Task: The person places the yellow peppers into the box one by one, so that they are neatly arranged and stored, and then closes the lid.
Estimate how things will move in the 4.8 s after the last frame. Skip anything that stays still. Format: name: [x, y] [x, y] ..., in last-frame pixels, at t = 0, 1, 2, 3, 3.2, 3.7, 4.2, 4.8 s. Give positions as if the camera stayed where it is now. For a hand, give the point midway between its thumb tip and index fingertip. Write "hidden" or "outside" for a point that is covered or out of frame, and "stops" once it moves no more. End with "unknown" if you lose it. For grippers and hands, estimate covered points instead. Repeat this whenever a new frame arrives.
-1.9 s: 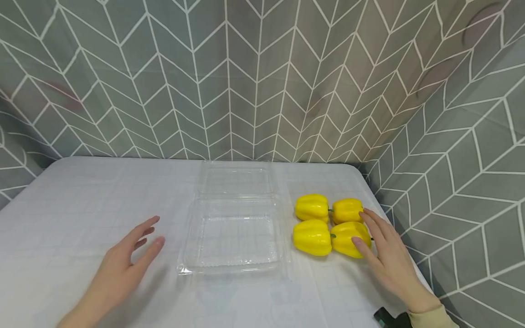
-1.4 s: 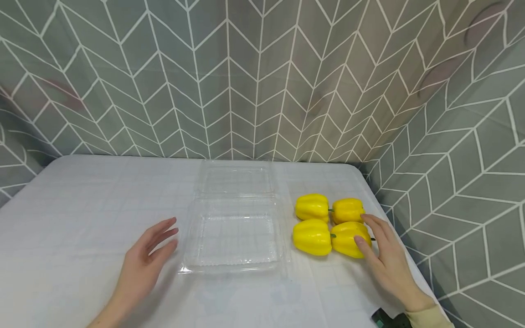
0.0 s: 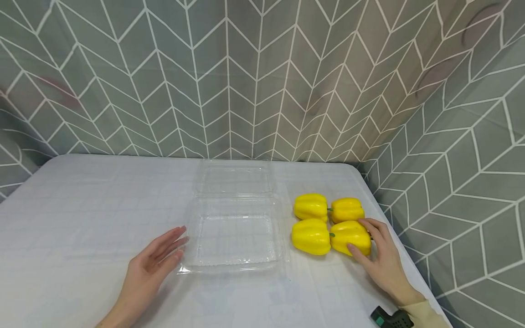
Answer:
yellow bell pepper: [350, 238] [352, 238] [358, 233] [358, 232] [357, 232] [355, 230] [353, 229] [344, 223]
right hand: [354, 237] [356, 236] [363, 233] [364, 232] [364, 232] [362, 231] [360, 228] [351, 220]

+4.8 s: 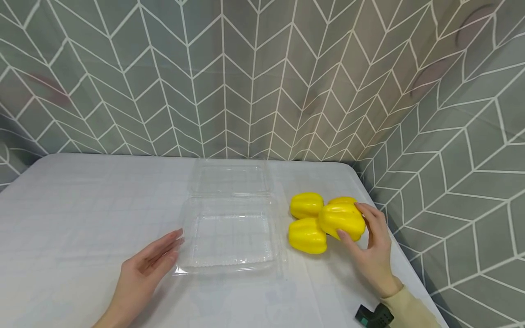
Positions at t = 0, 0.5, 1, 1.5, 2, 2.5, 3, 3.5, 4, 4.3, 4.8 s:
yellow bell pepper: [341, 222] [334, 218] [329, 217] [326, 214] [322, 214] [321, 212] [319, 211] [310, 209] [308, 208] [304, 208] [296, 207]
right hand: [347, 219] [338, 215] [333, 213] [329, 212] [325, 211] [325, 210] [324, 210] [314, 207] [311, 207] [307, 207] [299, 207]

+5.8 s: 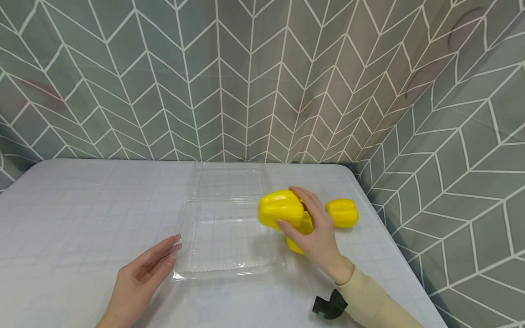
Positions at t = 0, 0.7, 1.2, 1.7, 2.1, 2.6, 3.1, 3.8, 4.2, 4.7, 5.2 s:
yellow bell pepper: [281, 210] [267, 217] [259, 220] [254, 224] stops
right hand: [284, 208] [268, 215] [260, 218] [254, 223] [252, 224] [254, 221] [255, 221] [257, 223] [258, 224] [260, 221] [276, 208]

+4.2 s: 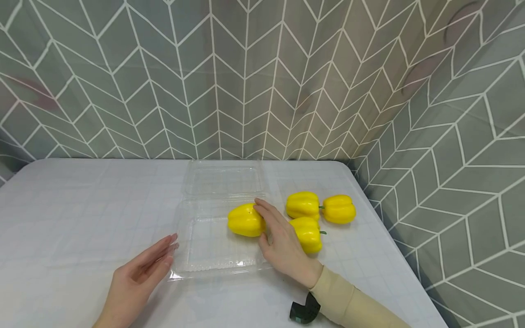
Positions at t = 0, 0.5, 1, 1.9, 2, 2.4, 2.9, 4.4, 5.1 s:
right hand: [255, 222] [257, 219] [273, 206] [302, 198] [306, 197] [319, 195] [330, 198] [337, 209] [336, 209]

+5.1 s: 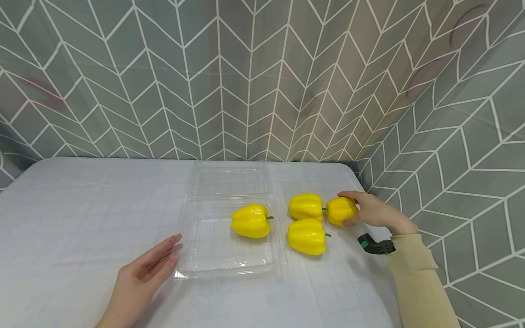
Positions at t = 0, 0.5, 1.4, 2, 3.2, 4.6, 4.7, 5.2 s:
yellow bell pepper: [342, 211] [342, 211] [341, 208] [343, 198] [331, 187] [269, 197] [265, 199] [244, 209]
right hand: [339, 211] [339, 211] [339, 209] [341, 195] [331, 182] [266, 196] [261, 197] [240, 207]

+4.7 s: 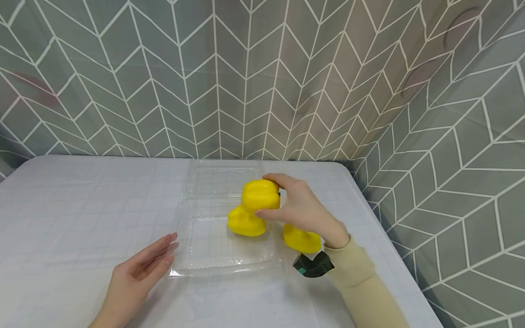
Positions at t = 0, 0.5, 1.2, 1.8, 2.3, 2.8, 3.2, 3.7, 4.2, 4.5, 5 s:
yellow bell pepper: [261, 198] [239, 207] [212, 222] [206, 228] [205, 233] [206, 235] [207, 235] [206, 227] [207, 222] stops
right hand: [257, 196] [235, 206] [208, 221] [201, 229] [200, 234] [201, 234] [209, 235] [210, 227] [212, 220] [212, 221] [217, 222]

